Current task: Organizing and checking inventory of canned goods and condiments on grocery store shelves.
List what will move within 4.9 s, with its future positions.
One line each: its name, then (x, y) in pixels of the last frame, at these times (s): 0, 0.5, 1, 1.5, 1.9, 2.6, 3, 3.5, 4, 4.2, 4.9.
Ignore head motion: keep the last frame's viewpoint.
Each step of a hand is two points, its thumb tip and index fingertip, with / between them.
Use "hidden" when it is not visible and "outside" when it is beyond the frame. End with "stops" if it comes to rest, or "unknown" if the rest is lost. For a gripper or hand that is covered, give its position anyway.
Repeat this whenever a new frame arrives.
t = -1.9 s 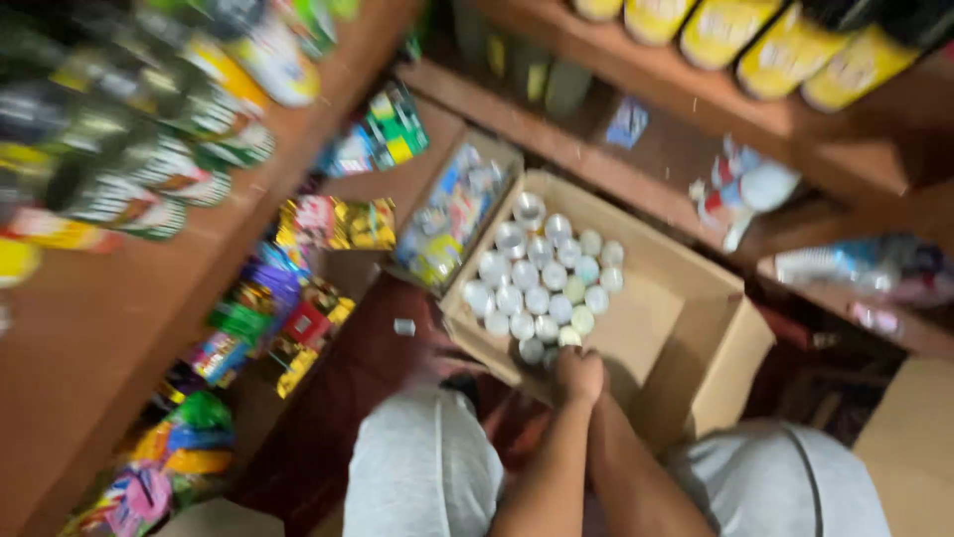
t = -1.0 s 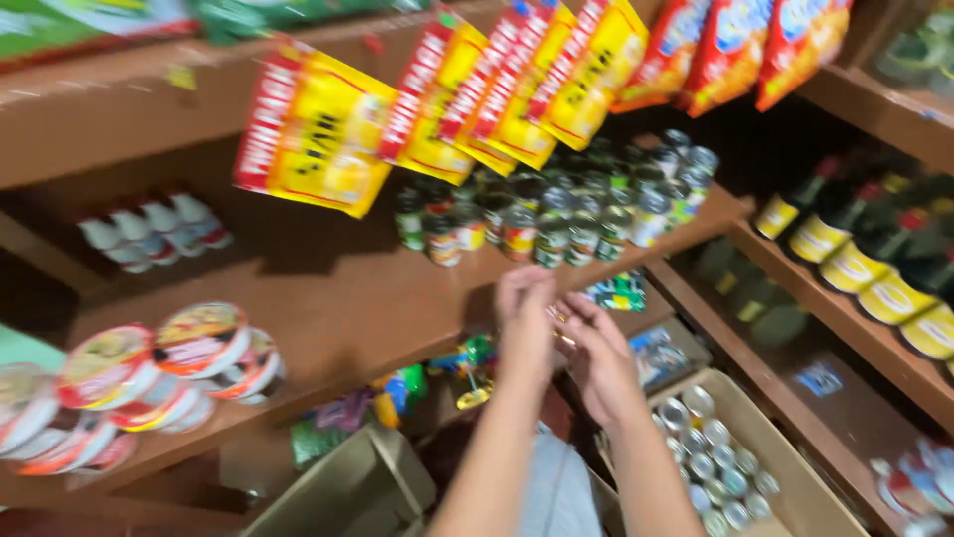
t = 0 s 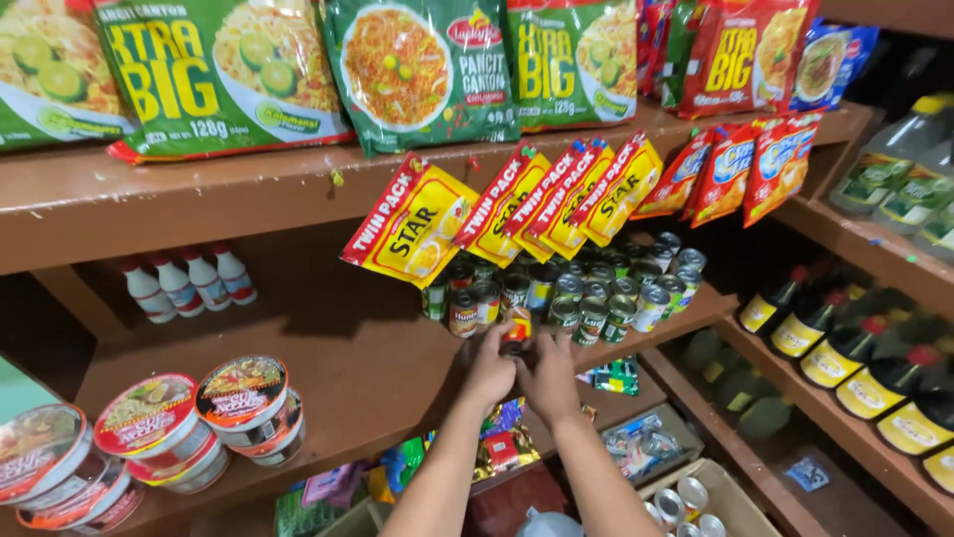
small red and orange can: (516, 327) (543, 354) (623, 401) (686, 470) outside outside hidden hidden hidden hidden hidden
left hand: (512, 364)/(513, 325) (522, 363)/(515, 327) (601, 392)/(633, 392) (674, 448)/(667, 448) (691, 529)/(680, 534) outside outside outside outside outside outside
right hand: (518, 362)/(531, 345) (529, 374)/(554, 339) (614, 418)/(637, 381) (677, 482)/(697, 453) outside/(689, 524) outside outside outside outside outside outside

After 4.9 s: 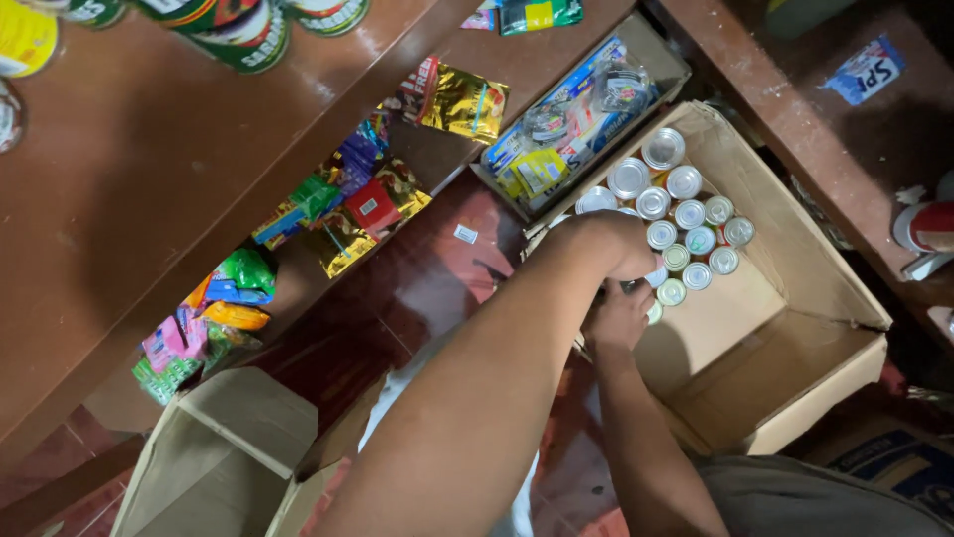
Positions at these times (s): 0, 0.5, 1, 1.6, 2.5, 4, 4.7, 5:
Hunt's pork and beans can: (6, 116) (6, 116) (6, 116) (6, 116) outside (127, 69) (916, 254) outside
left hand: (659, 261)/(635, 255) (665, 271)/(635, 254) (705, 245)/(688, 226) (265, 15)/outside outside outside outside/(917, 197) outside
right hand: (587, 301)/(606, 268) (592, 302)/(623, 274) (615, 284)/(638, 273) (458, 179)/(465, 135) (26, 55)/outside outside outside outside

